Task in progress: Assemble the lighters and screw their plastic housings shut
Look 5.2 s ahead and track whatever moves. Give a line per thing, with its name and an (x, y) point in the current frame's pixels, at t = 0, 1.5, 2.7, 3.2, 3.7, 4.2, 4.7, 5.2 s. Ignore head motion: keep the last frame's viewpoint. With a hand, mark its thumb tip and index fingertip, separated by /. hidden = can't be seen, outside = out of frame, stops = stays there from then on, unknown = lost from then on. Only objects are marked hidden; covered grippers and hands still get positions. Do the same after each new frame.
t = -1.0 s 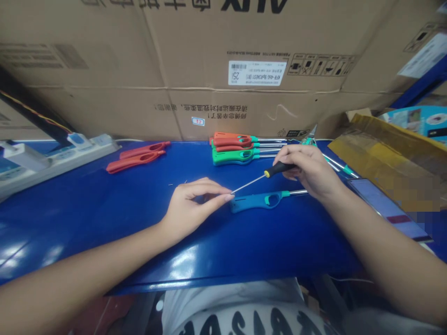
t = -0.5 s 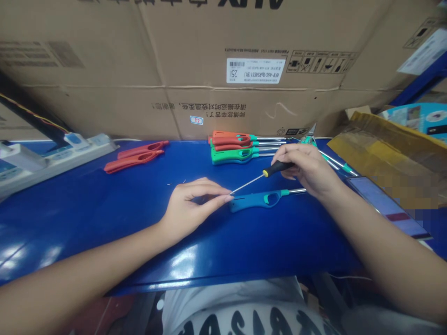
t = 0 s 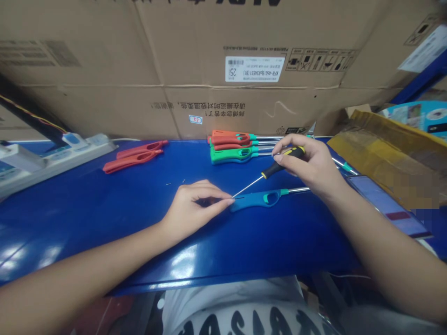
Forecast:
black and yellow screwdriver: (270, 171) (250, 166) (248, 171) (247, 173) (246, 175) (244, 170) (251, 174) (249, 169)
left hand: (232, 202)/(234, 201) (235, 216)/(241, 194) (235, 213)/(236, 200) stops
right hand: (273, 158)/(276, 157) (241, 178)/(240, 136) (240, 182)/(237, 144) (236, 184)/(236, 144) (243, 179)/(235, 143) (247, 171)/(238, 131) (249, 166)/(239, 137) (259, 159)/(241, 137)

